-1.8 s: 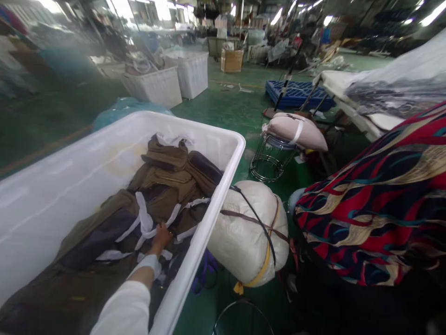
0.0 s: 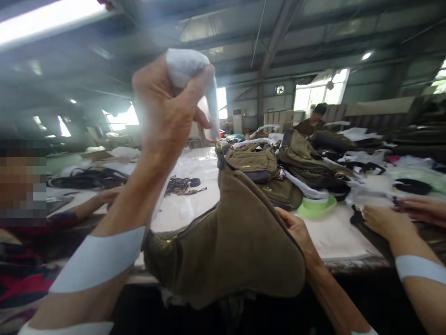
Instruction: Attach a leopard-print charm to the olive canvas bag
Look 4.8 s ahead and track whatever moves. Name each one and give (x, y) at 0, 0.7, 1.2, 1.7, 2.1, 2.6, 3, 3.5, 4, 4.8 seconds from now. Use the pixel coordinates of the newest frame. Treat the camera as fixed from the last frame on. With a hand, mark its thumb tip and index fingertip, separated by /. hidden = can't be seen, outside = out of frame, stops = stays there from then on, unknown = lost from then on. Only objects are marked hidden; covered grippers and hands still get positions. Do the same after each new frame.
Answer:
olive canvas bag: (233, 247) (254, 240) (261, 246) (256, 259) (231, 256) (238, 262) (238, 256) (218, 256) (211, 255) (206, 260)
white wrapping strip: hidden (172, 205) (172, 205) (172, 205) (172, 205) (172, 205) (182, 203) (165, 204) (169, 207) (169, 207)
left hand: (182, 60)/(204, 68) (192, 191)/(193, 192) (225, 233)/(212, 216) (216, 237)/(214, 212) (195, 223)/(202, 208) (191, 217)/(195, 209) (205, 204)/(210, 198) (188, 199)/(191, 196) (206, 225)/(209, 220) (220, 247)/(227, 234)
right hand: (266, 222)/(261, 218) (261, 233)/(258, 224) (305, 222)/(307, 222) (302, 259)/(300, 255) (272, 265)/(280, 258) (254, 227)/(263, 213) (258, 226)/(264, 214) (242, 217)/(246, 206) (240, 212)/(245, 209) (219, 251)/(220, 234)

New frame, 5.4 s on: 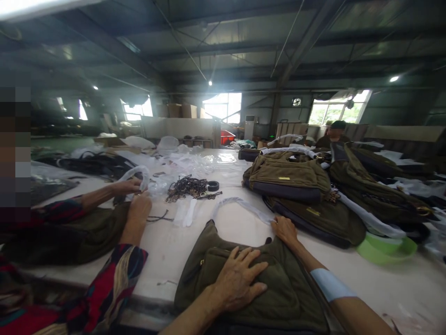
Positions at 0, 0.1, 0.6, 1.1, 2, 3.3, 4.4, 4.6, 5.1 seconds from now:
olive canvas bag: (247, 288) (247, 290) (239, 265) stops
leopard-print charm with ring and cord: hidden hidden (209, 193) (235, 201) (341, 234) (294, 225) (293, 227) (293, 228) (288, 229)
left hand: (268, 294)/(271, 268) (263, 276)/(265, 254) (205, 198)/(208, 197) unknown
right hand: (274, 222)/(274, 224) (273, 222)/(274, 222) (269, 219)/(268, 212) (270, 216)/(268, 211) (339, 235)/(335, 233) (299, 221)/(296, 220) (297, 214)/(299, 218) (297, 215)/(299, 220) (296, 218)/(297, 224)

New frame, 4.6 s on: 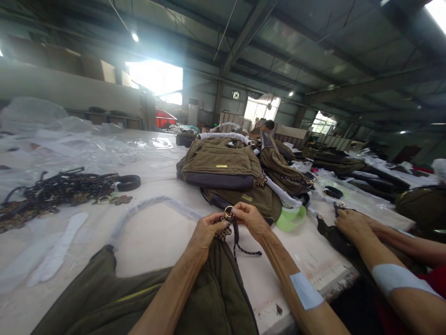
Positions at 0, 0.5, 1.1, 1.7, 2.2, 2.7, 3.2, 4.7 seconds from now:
leopard-print charm with ring and cord: (228, 226) (223, 228) (223, 229) (221, 229) (220, 227) (223, 228) (219, 226) (219, 228)
left hand: (231, 223)/(231, 215) (227, 218)/(226, 214) (228, 219)/(228, 216) (225, 217)/(224, 214) (225, 217)/(225, 217) (230, 220)/(230, 221) (223, 216)/(223, 214) (226, 218)/(228, 217)
right hand: (232, 210)/(235, 214) (231, 213)/(232, 218) (231, 212)/(233, 218) (228, 223)/(226, 220) (231, 216)/(226, 212) (230, 215)/(228, 215) (230, 213)/(231, 218) (226, 222)/(221, 210)

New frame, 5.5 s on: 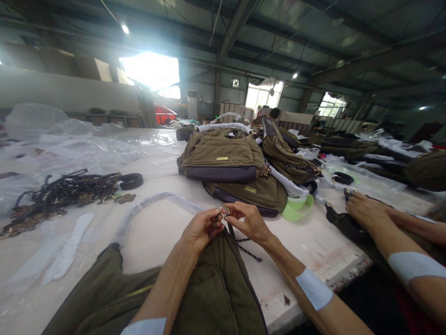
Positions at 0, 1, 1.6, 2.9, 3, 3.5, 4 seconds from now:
left hand: (222, 210)/(225, 211) (224, 212)/(229, 210) (230, 220)/(232, 212) (229, 213)/(231, 211) (229, 213)/(232, 210) (230, 213)/(230, 209) (226, 210)/(227, 211)
right hand: (226, 217)/(222, 208) (228, 217)/(224, 209) (228, 214)/(225, 207) (229, 214)/(225, 205) (229, 214)/(225, 205) (228, 208)/(226, 203) (228, 213)/(228, 199)

